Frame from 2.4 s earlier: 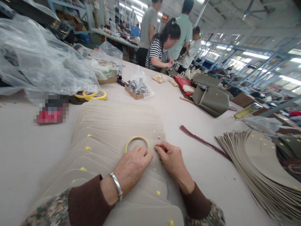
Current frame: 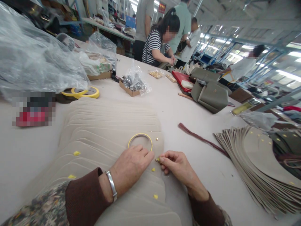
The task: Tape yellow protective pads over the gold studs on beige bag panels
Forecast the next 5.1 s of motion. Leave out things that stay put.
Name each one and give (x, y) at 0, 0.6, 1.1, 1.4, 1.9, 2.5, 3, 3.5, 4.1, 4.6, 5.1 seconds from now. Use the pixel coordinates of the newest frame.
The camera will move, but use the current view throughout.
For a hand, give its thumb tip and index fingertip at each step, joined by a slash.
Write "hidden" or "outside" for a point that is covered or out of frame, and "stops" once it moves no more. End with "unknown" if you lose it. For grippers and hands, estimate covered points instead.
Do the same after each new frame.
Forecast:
yellow tape roll: (140, 144) (138, 147) (139, 144) (139, 146) (140, 144) (137, 141) (135, 140) (134, 137) (136, 137) (137, 142) (132, 142)
left hand: (146, 160)/(146, 165) (147, 159)/(147, 164) (146, 158)/(149, 162) (147, 158)/(158, 147) (147, 156)/(151, 156) (146, 154)/(148, 158) (141, 152)/(144, 155) (140, 147)/(143, 150) (144, 147)/(150, 142) (142, 153)/(152, 151) unknown
right hand: (159, 158)/(160, 161) (158, 161)/(157, 159) (157, 162)/(155, 165) (159, 161)/(156, 163) (158, 155)/(152, 159) (159, 145)/(159, 149) (157, 146)/(156, 148) (158, 147)/(155, 149) (157, 153)/(153, 151) (155, 155)/(150, 158) (149, 151)/(149, 154)

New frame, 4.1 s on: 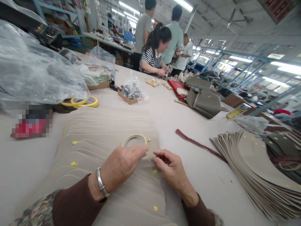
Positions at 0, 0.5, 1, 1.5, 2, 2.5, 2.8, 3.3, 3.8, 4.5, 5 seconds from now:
yellow tape roll: (134, 145) (135, 150) (131, 150) (130, 146) (129, 150) (128, 151) (128, 152) (131, 149) (132, 148) (127, 146) (125, 143)
left hand: (142, 155)/(148, 149) (141, 161)/(150, 159) unknown
right hand: (155, 161)/(152, 159) (154, 163)/(148, 166) (148, 158)/(147, 161) (152, 157)/(153, 161) (151, 168)/(150, 173) (152, 164)/(151, 162) (150, 168)/(147, 171) (151, 160)/(147, 158) (151, 158)/(145, 161) (150, 150)/(150, 154) (151, 149)/(152, 147)

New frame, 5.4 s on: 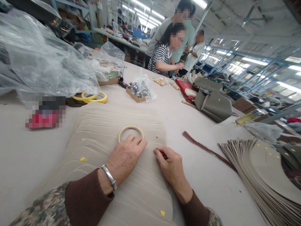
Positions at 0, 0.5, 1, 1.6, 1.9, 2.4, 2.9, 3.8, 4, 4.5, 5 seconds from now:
yellow tape roll: (131, 137) (136, 140) (143, 148) (140, 149) (137, 145) (137, 147) (136, 147) (141, 147) (141, 147) (142, 148) (137, 145)
left hand: (139, 148)/(142, 150) (143, 151)/(148, 150) (151, 161)/(155, 155) (150, 159)/(150, 165) (146, 159)/(147, 162) (145, 160)/(147, 163) (144, 160)/(146, 162) (151, 158)/(157, 148) (150, 159)/(154, 155) (149, 158)/(151, 163) (144, 156)/(148, 158)
right hand: (158, 152)/(155, 153) (158, 164)/(154, 163) (159, 159)/(154, 161) (157, 155)/(156, 157) (160, 156)/(160, 159) (159, 160)/(157, 164) (161, 162)/(158, 163) (158, 157)/(153, 154) (159, 157)/(154, 160) (158, 150)/(158, 153) (157, 146)/(156, 150)

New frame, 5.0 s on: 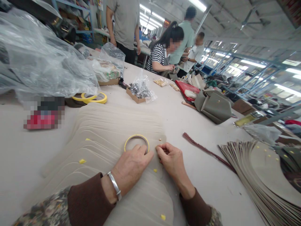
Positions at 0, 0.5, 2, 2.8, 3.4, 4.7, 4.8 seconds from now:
yellow tape roll: (137, 146) (134, 137) (141, 148) (138, 149) (139, 150) (144, 145) (145, 146)
left hand: (145, 158)/(148, 159) (142, 150)/(144, 152) (150, 157)/(151, 161) (147, 161)/(147, 166) (146, 164)/(147, 169) (150, 159)/(157, 151) (150, 158)/(158, 148)
right hand: (158, 148)/(156, 151) (160, 149)/(157, 151) (159, 159)/(155, 161) (161, 162)/(162, 164) (162, 167)/(161, 172) (161, 164)/(157, 165) (163, 157)/(158, 157)

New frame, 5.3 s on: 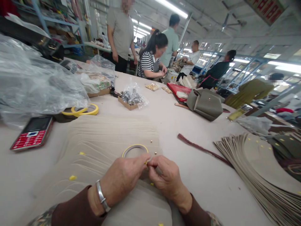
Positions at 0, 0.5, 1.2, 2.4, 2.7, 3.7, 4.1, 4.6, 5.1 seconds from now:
yellow tape roll: (135, 155) (136, 157) (129, 152) (123, 142) (123, 142) (133, 155) (131, 152) stops
left hand: (142, 167)/(147, 163) (144, 166)/(146, 173) (135, 162)/(140, 165) (132, 152)/(135, 152) (131, 152)/(136, 152) (143, 163)/(144, 167) (142, 160)/(142, 165) (139, 162)/(140, 167) (138, 162)/(140, 166)
right hand: (154, 165)/(148, 170) (154, 155)/(156, 159) (156, 154)/(157, 159) (156, 154)/(153, 154) (157, 169)/(156, 174) (152, 163)/(148, 166) (154, 153)/(154, 155) (155, 160)/(155, 163) (153, 164)/(151, 165)

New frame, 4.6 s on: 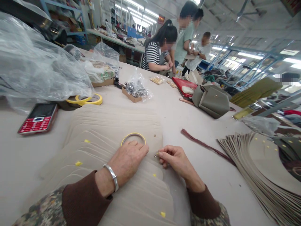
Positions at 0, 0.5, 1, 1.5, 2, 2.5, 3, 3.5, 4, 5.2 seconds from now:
yellow tape roll: (134, 143) (133, 143) (133, 143) (136, 144) (138, 145) (137, 143) (132, 141) (131, 142) (132, 124) (142, 138)
left hand: (143, 153)/(143, 158) (142, 153)/(143, 157) (142, 153)/(143, 158) (146, 153)/(154, 142) (146, 155)/(148, 155) (146, 152)/(147, 156) (139, 151)/(143, 153) (137, 151)/(142, 154) (132, 133)/(143, 134) (147, 149)/(152, 147)
right hand: (158, 152)/(158, 155) (156, 156)/(154, 157) (156, 157)/(153, 159) (157, 154)/(154, 155) (157, 155)/(151, 158) (156, 144)/(156, 147) (155, 143)/(154, 147) (158, 141)/(158, 142) (154, 143)/(151, 143) (158, 150)/(153, 152)

